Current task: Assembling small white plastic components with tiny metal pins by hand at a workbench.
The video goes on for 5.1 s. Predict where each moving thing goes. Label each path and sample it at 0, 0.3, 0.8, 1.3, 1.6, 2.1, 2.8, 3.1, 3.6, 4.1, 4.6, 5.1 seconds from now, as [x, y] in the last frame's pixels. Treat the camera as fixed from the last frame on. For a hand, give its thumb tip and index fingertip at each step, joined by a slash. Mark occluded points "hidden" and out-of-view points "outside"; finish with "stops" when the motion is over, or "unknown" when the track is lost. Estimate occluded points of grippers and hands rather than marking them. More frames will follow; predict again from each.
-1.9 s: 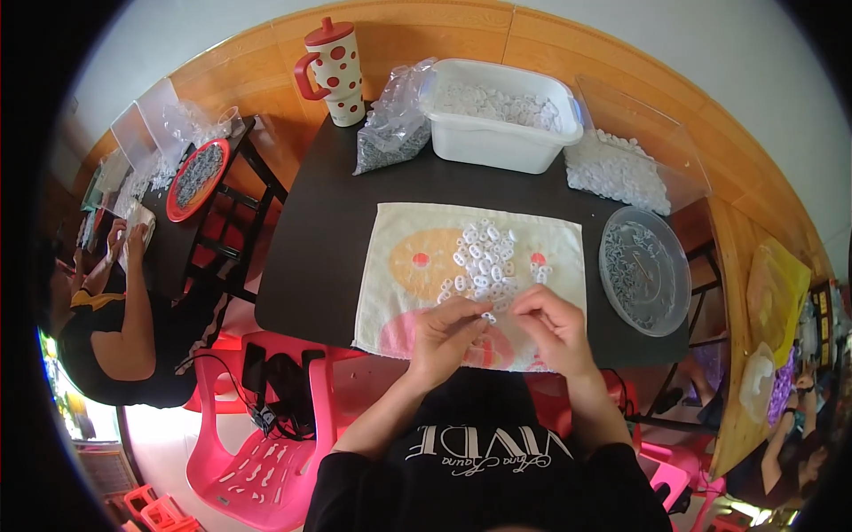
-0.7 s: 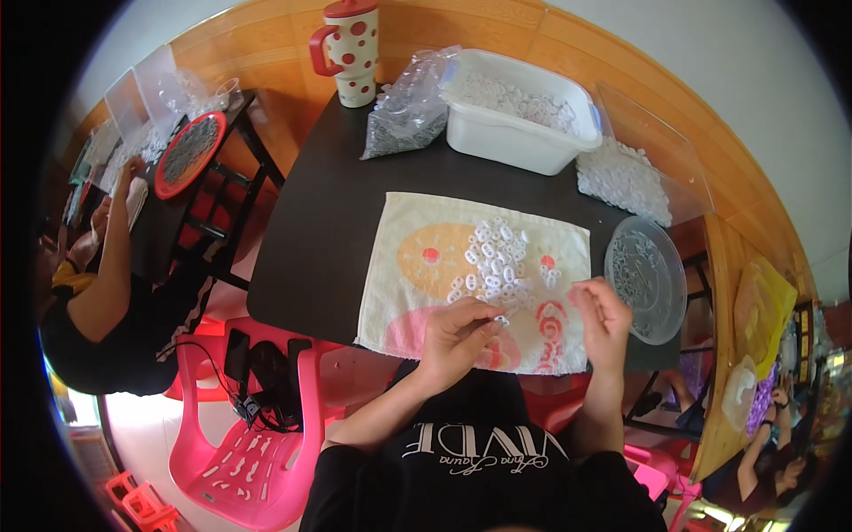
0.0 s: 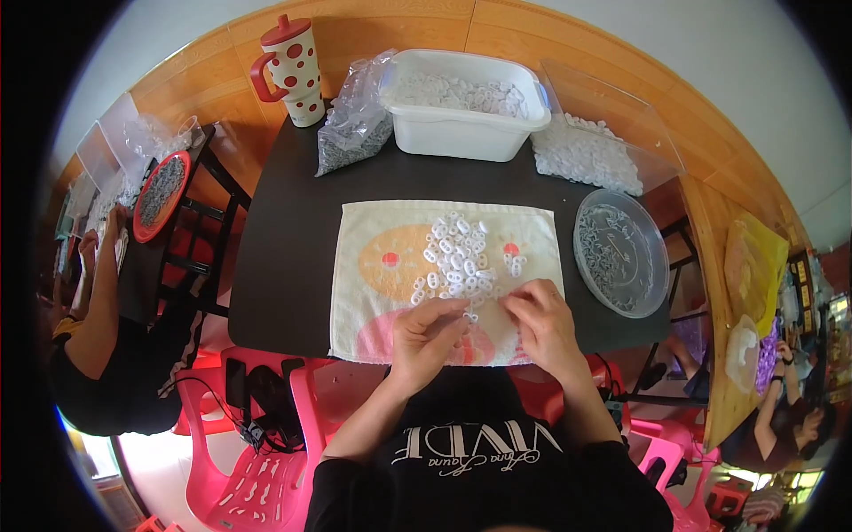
small white plastic insert: [471, 317] [475, 320] [478, 328] [480, 329] [478, 326] [478, 317] hidden hidden hidden hidden [481, 318] [478, 336]
white oval plastic housing: hidden [516, 300] [482, 309] [481, 314] [476, 318] [480, 315] hidden hidden hidden hidden [483, 315] [479, 337]
left hand: [461, 323]/[466, 305] [464, 326]/[468, 301] [471, 333]/[475, 294] [472, 333]/[475, 304] [471, 329]/[474, 306] [469, 326]/[473, 309] [464, 338]/[472, 322] [469, 346]/[469, 332] [469, 344]/[469, 330] [466, 339]/[468, 329] [476, 331]/[484, 301] [477, 345]/[485, 315]
right hand: [523, 312]/[510, 301] [517, 307]/[512, 296] [490, 310]/[484, 302] [489, 314]/[486, 310] [485, 318]/[483, 314] [493, 322]/[485, 312] [492, 344]/[486, 335] [493, 341]/[488, 337] [486, 339]/[496, 339] [478, 346]/[496, 342] [495, 317]/[490, 314] [489, 329]/[489, 331]

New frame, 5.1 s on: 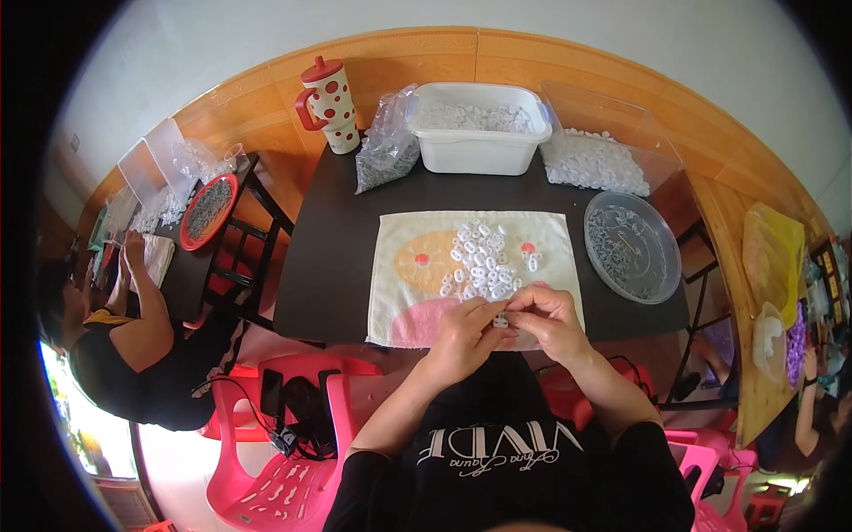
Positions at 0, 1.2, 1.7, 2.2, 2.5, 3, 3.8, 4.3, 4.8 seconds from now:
small white plastic insert: [499, 322] [503, 333] [501, 326] [497, 327] [499, 335] [500, 346] [500, 344] [498, 350] [496, 339]
white oval plastic housing: [501, 322] [505, 336] [501, 329] [497, 330] [499, 338] [500, 347] [500, 345] [498, 351] [496, 341]
left hand: [500, 331]/[504, 302] [506, 345]/[511, 315] [510, 340]/[507, 317] [511, 342]/[506, 317] [506, 345]/[509, 321] [509, 356]/[507, 331] [503, 351]/[508, 323] [502, 356]/[505, 331] [509, 359]/[504, 323]
right hand: [509, 314]/[509, 315] [513, 327]/[514, 328] [513, 319]/[512, 322] [508, 325]/[510, 327] [507, 336]/[511, 336] [511, 345]/[512, 349] [511, 344]/[512, 344] [510, 349]/[512, 349] [510, 342]/[508, 338]

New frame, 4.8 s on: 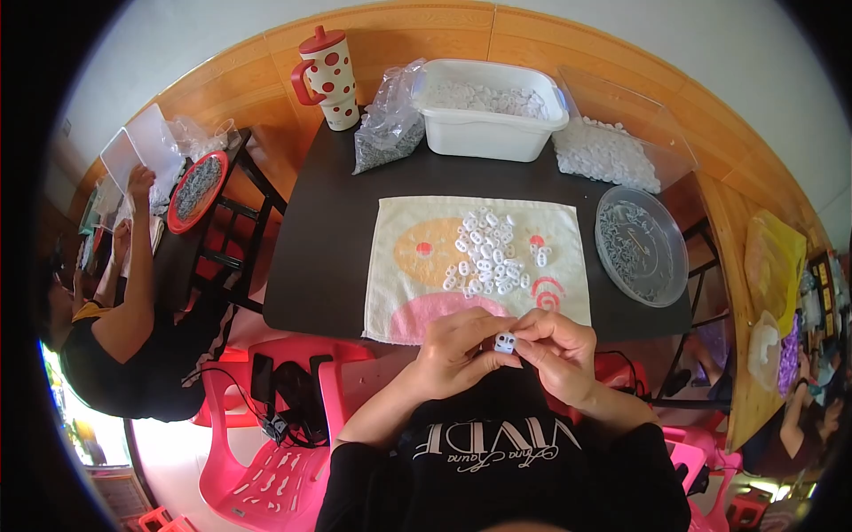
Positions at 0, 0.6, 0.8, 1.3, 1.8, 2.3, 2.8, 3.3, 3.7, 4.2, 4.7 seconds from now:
white oval plastic housing: [505, 343] [508, 353] [506, 352] [510, 335] [509, 329] [503, 326] hidden hidden hidden hidden hidden
left hand: [517, 362]/[515, 325] [516, 363]/[513, 335] [517, 366]/[512, 335] [510, 343]/[515, 315] [507, 336]/[509, 326] [504, 333]/[509, 325] [494, 330]/[503, 316] [493, 335]/[500, 323] [491, 328]/[501, 318] [493, 321]/[499, 300] [505, 326]/[516, 299]
right hand: [519, 344]/[517, 341] [518, 351]/[521, 352] [517, 351]/[520, 353] [524, 327]/[523, 327] [518, 317]/[515, 323] [512, 312]/[510, 314] [505, 322]/[500, 302] [499, 333]/[502, 309] [498, 333]/[499, 304] [511, 316]/[505, 305] [502, 338]/[504, 321]

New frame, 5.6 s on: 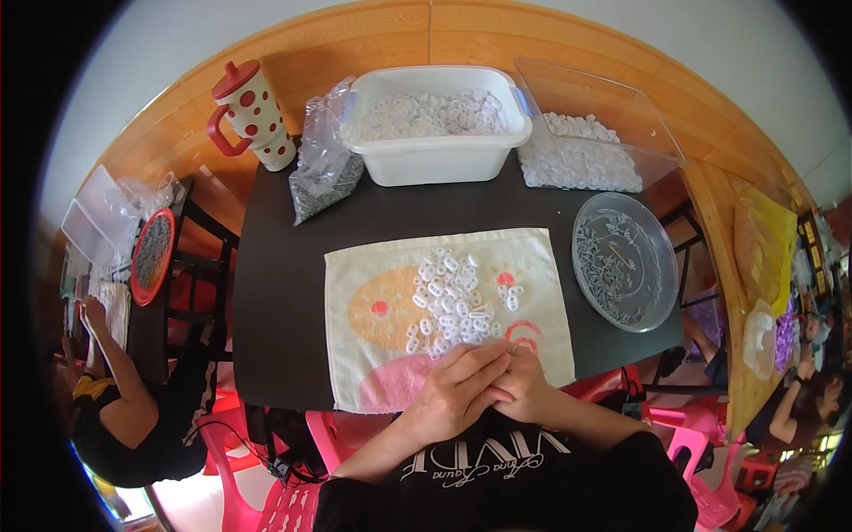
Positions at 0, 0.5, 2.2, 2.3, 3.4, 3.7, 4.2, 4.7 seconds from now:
small white plastic insert: hidden [484, 363] [527, 306] [525, 310] hidden hidden hidden hidden
white oval plastic housing: hidden [483, 363] [527, 306] [525, 310] hidden hidden hidden hidden
tiny metal pin: hidden hidden hidden hidden hidden [630, 276] [581, 301] [511, 331]
left hand: [502, 393]/[507, 357] [487, 377]/[485, 341] [470, 371]/[471, 354] [469, 370]/[470, 354] [482, 365]/[494, 347] [492, 319]/[503, 302] [498, 300]/[505, 291] [500, 338]/[505, 330]
right hand: [475, 389]/[474, 376] [493, 359]/[488, 355] [526, 313]/[525, 305] [524, 317]/[522, 310] [650, 286]/[645, 276] [637, 279]/[633, 272] [537, 327]/[537, 325] [520, 338]/[519, 337]

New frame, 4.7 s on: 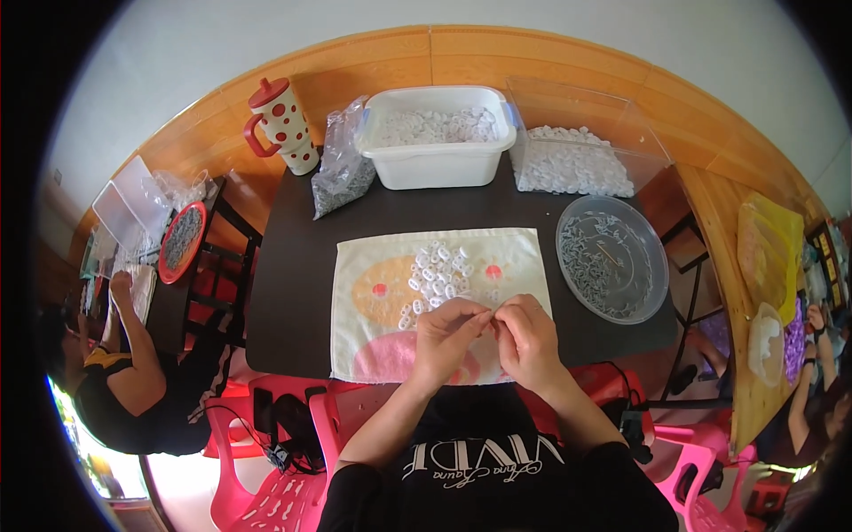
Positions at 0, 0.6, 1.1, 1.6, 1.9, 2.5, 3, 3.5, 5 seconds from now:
small white plastic insert: hidden [489, 328] [488, 330] [491, 335] [491, 336] [491, 337] [492, 339] [435, 332] [458, 347]
left hand: [484, 321]/[488, 312] [482, 336]/[478, 301] [484, 338]/[480, 303] [488, 341]/[487, 307] [486, 340]/[488, 306] [486, 345]/[489, 312] [489, 343]/[488, 309] [438, 339]/[437, 322] [456, 355]/[447, 312]
right hand: [503, 322]/[500, 318] [498, 321]/[496, 319] [503, 324]/[499, 322] [501, 330]/[501, 325] [502, 331]/[501, 327] [506, 336]/[503, 330] [506, 326]/[501, 319] [509, 327]/[503, 323] [468, 332]/[454, 325]

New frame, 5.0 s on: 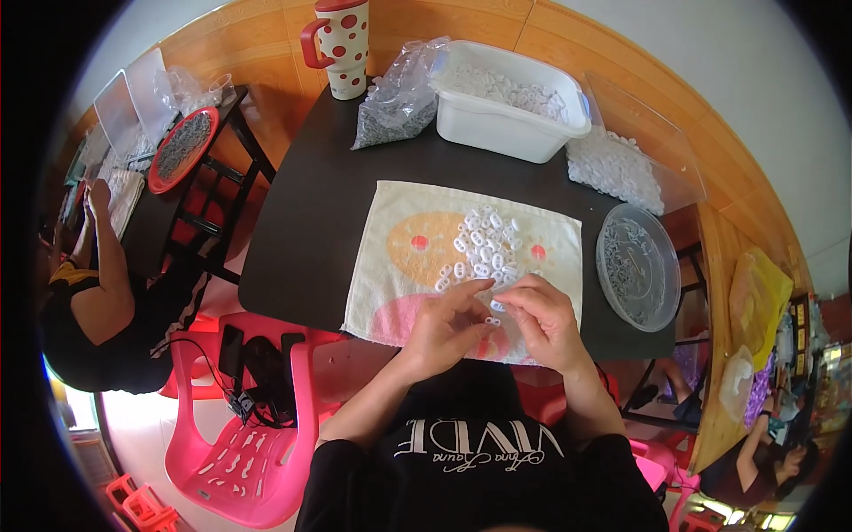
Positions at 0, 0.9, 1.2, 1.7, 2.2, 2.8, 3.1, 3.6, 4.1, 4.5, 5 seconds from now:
small white plastic insert: [493, 321] [493, 320] [493, 310] [494, 303] [504, 309] [506, 309] stops
white oval plastic housing: [497, 305] [495, 311] [503, 302] [506, 304] [513, 307] [513, 313] stops
left hand: [487, 329]/[489, 282] [484, 326]/[489, 282] [489, 318]/[492, 297] [488, 312]/[491, 296] [497, 321]/[502, 298] [497, 318]/[506, 300] [497, 322]/[508, 304] [502, 328]/[513, 306] [501, 325]/[508, 309] stops
right hand: [511, 307]/[502, 298] [507, 314]/[497, 305] [508, 311]/[505, 301] [512, 314]/[511, 302] [512, 320]/[517, 307] [515, 321]/[517, 306] [517, 323]/[521, 309] [516, 323]/[522, 316] [522, 323]/[522, 311] stops

